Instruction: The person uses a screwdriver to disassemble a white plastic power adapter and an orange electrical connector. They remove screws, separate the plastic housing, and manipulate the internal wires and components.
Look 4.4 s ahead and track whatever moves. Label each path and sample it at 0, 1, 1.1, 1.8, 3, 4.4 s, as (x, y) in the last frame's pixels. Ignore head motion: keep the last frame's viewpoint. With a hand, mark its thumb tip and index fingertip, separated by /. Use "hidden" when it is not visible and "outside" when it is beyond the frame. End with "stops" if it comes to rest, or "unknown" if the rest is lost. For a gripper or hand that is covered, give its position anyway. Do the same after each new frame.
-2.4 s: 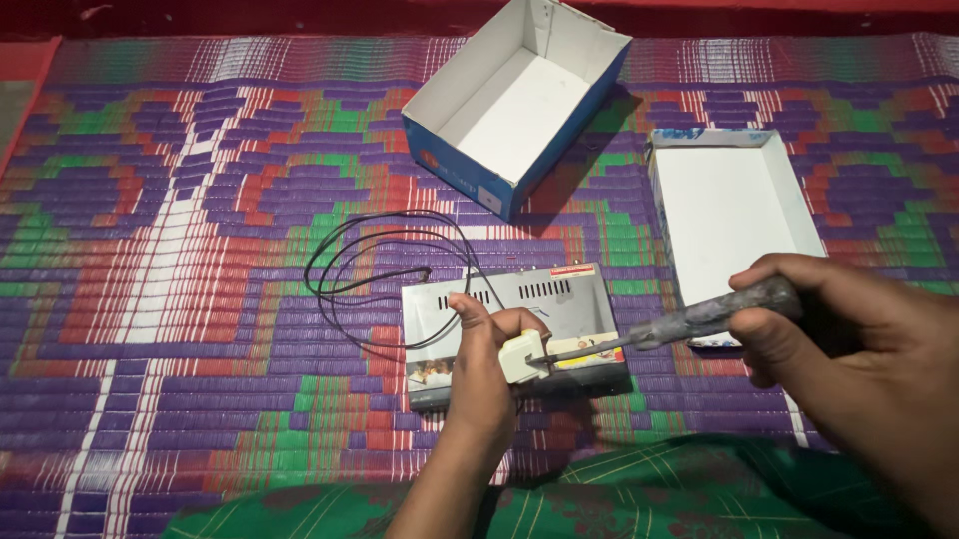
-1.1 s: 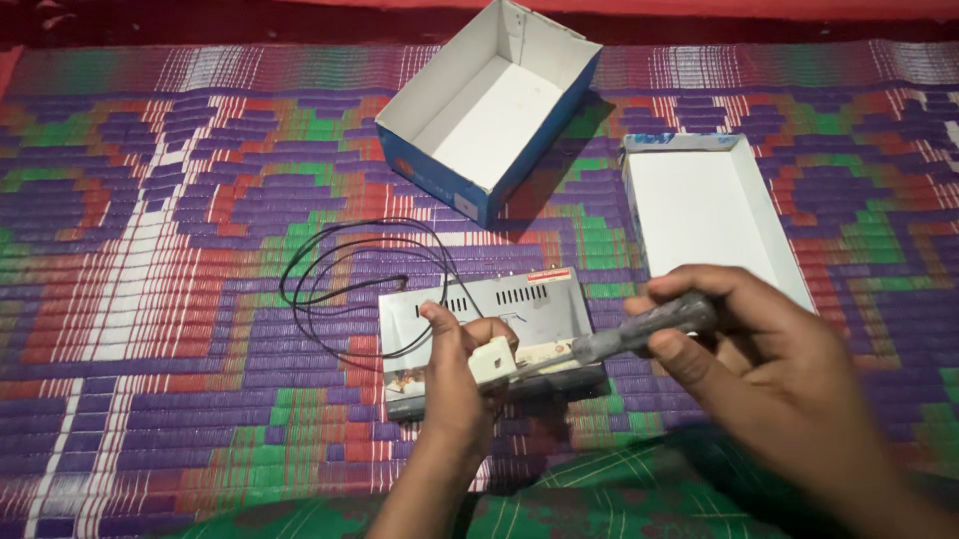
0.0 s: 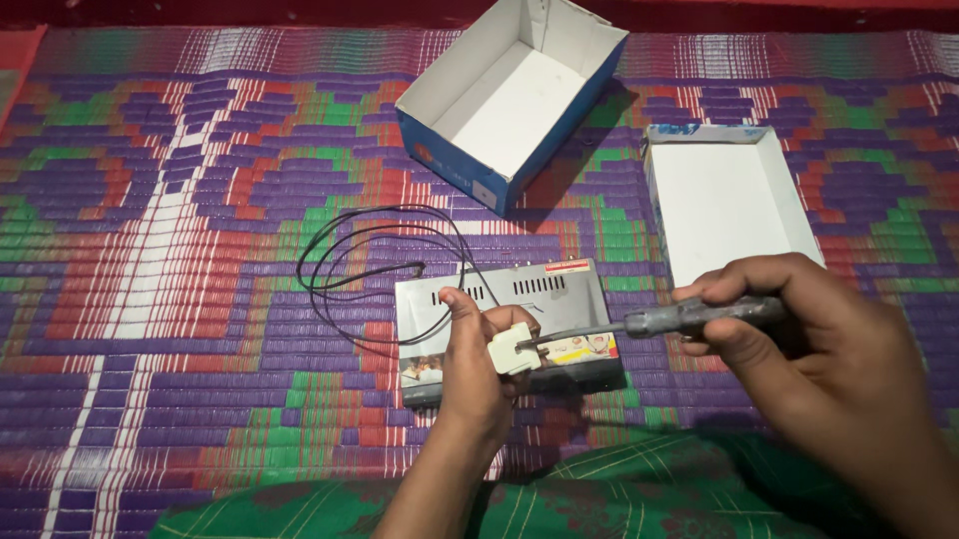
white plastic power plug: (514, 350) (506, 336) (506, 335) (500, 335) (516, 349) (527, 358)
grey-handled screwdriver: (659, 320) (645, 323) (645, 323) (635, 337) (601, 349) (602, 348)
left hand: (442, 292)/(525, 344) (444, 285)/(517, 319) (451, 284)/(517, 314) (468, 278)/(501, 307) (515, 303)/(521, 304) (525, 339)/(531, 324)
right hand: (716, 325)/(710, 301) (710, 360)/(687, 347) (705, 352)/(690, 336) (666, 357)/(670, 320) (642, 359)/(652, 322) (648, 334)/(640, 306)

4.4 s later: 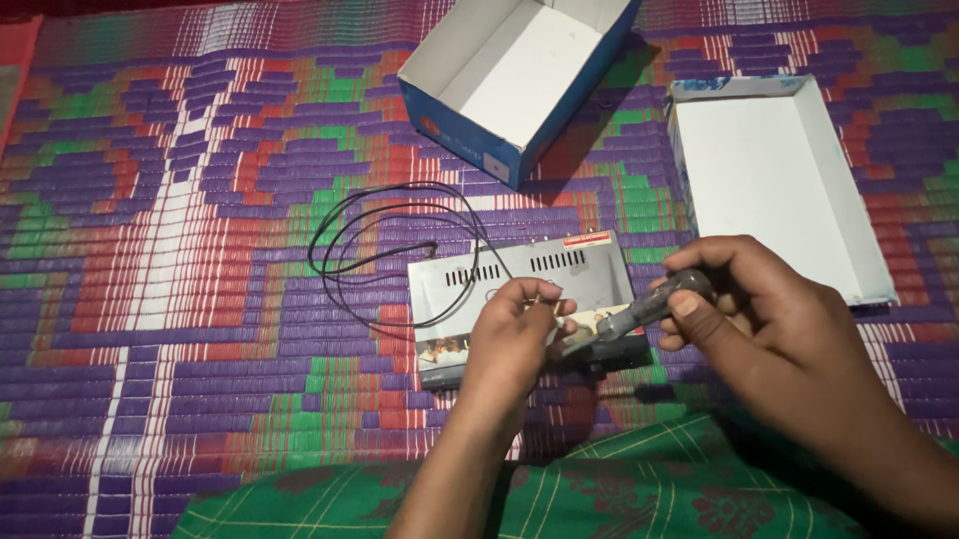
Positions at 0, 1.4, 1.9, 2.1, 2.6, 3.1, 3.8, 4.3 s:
white plastic power plug: (551, 329) (542, 323) (547, 320) (546, 312) (539, 307) (532, 305) (521, 309) (500, 315)
grey-handled screwdriver: (629, 317) (618, 311) (650, 288) (666, 273) (654, 279) (642, 282) (632, 292) (627, 303)
left hand: (549, 311)/(555, 294) (573, 284)/(576, 324) (534, 275)/(564, 289) (527, 279)/(558, 282) (551, 288)/(555, 278) (537, 278)/(541, 275) (511, 276)/(520, 266) (485, 287)/(493, 269)
right hand: (680, 302)/(671, 272) (678, 292)/(665, 271) (692, 285)/(698, 260) (709, 267)/(719, 241) (684, 277)/(701, 250) (669, 281)/(687, 264) (665, 295)/(678, 275) (673, 305)/(676, 280)

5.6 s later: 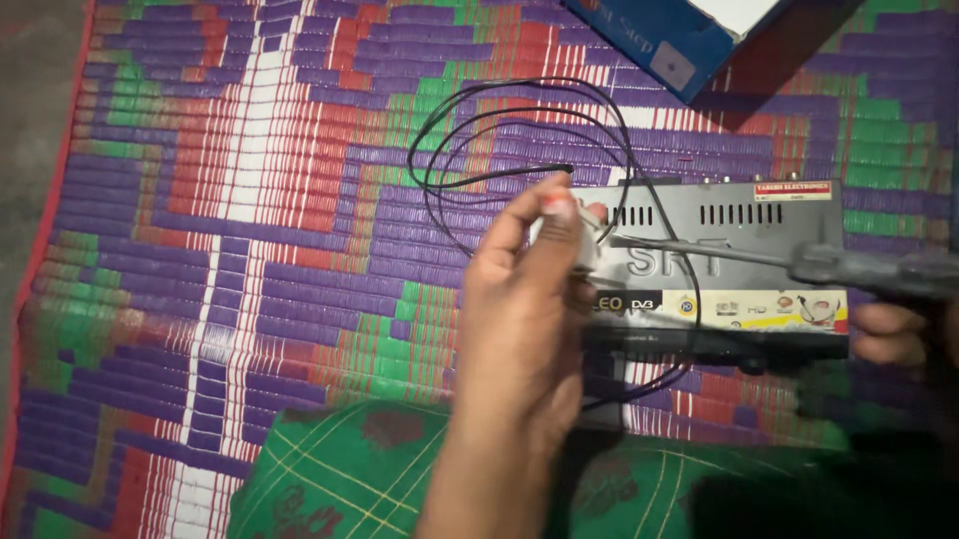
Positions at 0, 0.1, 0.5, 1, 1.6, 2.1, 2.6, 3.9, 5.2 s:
white plastic power plug: (581, 240) (568, 239) (533, 248) (504, 275) (512, 282) (509, 276) (507, 278) (545, 278) (650, 323)
grey-handled screwdriver: (824, 265) (793, 275) (772, 288) (772, 314) (755, 326) (734, 331) (732, 323) (772, 307) (891, 338)
left hand: (557, 202)/(566, 185) (535, 197)/(553, 175) (480, 195)/(541, 234) (367, 200)/(527, 259) (396, 189)/(532, 285) (409, 190)/(526, 295) (421, 191)/(519, 294) (490, 192)/(559, 266) (631, 267)/(678, 294)
right hand: (914, 320)/(868, 310) (905, 318)/(849, 317) (886, 333)/(834, 353) (881, 328)/(854, 358) (882, 342)/(844, 362) (846, 367)/(851, 331) (828, 354)/(839, 326) (890, 328)/(888, 282) outside

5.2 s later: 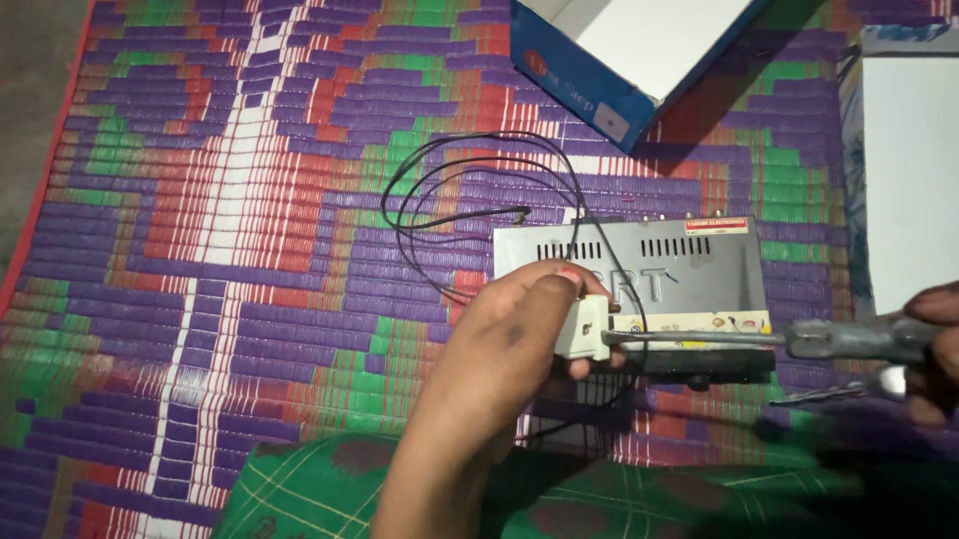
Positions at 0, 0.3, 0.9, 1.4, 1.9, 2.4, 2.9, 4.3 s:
white plastic power plug: (586, 328) (584, 310) (593, 282) (664, 305) (655, 295) (634, 290) (660, 325) (680, 323)
grey-handled screwdriver: (812, 340) (790, 313) (737, 274) (745, 269) (759, 278) (765, 266) stops
metal spoon: (854, 389) (854, 389) (854, 389) (854, 389) (854, 389) (907, 451) outside hidden
left hand: (567, 279)/(609, 302) (565, 267)/(603, 287) (575, 253)/(596, 255) (652, 264)/(666, 285) (648, 274)/(658, 267) (625, 258)/(651, 256) (642, 277)/(680, 287) (662, 279)/(714, 280)
right hand: (926, 334)/(912, 323) (865, 313)/(862, 292) (756, 305)/(780, 293) (744, 295)/(781, 284) (805, 330)/(851, 317) (883, 402)/(871, 380) (862, 388)/(867, 376) (845, 384)/(849, 361)

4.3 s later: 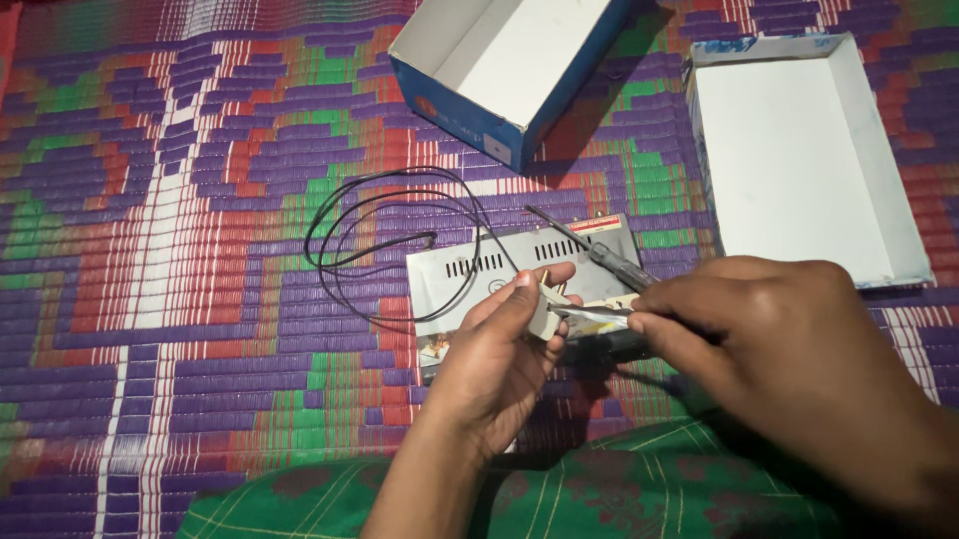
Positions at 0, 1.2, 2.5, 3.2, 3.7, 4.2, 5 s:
white plastic power plug: (545, 310) (528, 308) (523, 303) (532, 301) (535, 300) (537, 304) (531, 297)
metal spoon: (629, 314) (639, 296) (620, 296) (644, 287) (655, 285) (655, 299) (649, 296)
left hand: (524, 276)/(567, 274) (503, 266)/(550, 271) (499, 271)/(519, 273) (506, 276)/(528, 270) stops
right hand: (648, 329)/(653, 313) (691, 311)/(659, 277) (634, 318)/(657, 288) (635, 295)/(652, 278) (648, 282)/(673, 281) (643, 305)/(656, 301) (644, 273)/(621, 285)

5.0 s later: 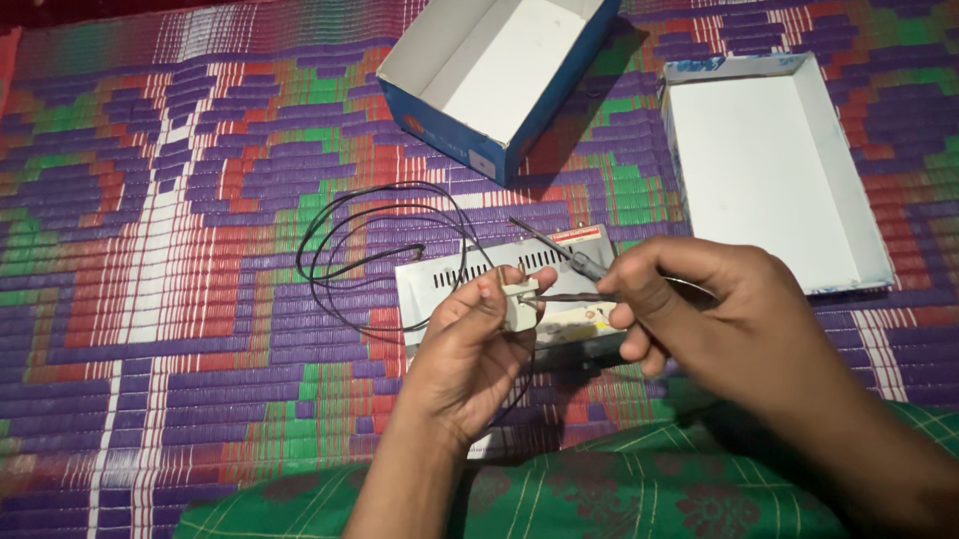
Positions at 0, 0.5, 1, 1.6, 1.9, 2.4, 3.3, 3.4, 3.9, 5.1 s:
metal spoon: (622, 298) (615, 308) (616, 308) (614, 280) (611, 278) (614, 287) (607, 307) (604, 302) (621, 283) (606, 289)
left hand: (491, 281)/(516, 278) (491, 277)/(520, 273) (492, 278)/(523, 276) (483, 270)/(517, 265) (486, 272)/(519, 267) (494, 277)/(525, 272) (506, 282)/(534, 282) (501, 281)/(529, 279) (491, 281)/(518, 271) (467, 270)/(512, 264)
right hand: (624, 278)/(603, 290) (604, 317)/(606, 298) (606, 330)/(605, 283) (625, 290)/(614, 245) (644, 291)/(626, 278) (624, 297)/(628, 274) (617, 341)/(601, 299) (619, 324)/(608, 278) (617, 291)/(634, 235) (622, 282)/(616, 274)

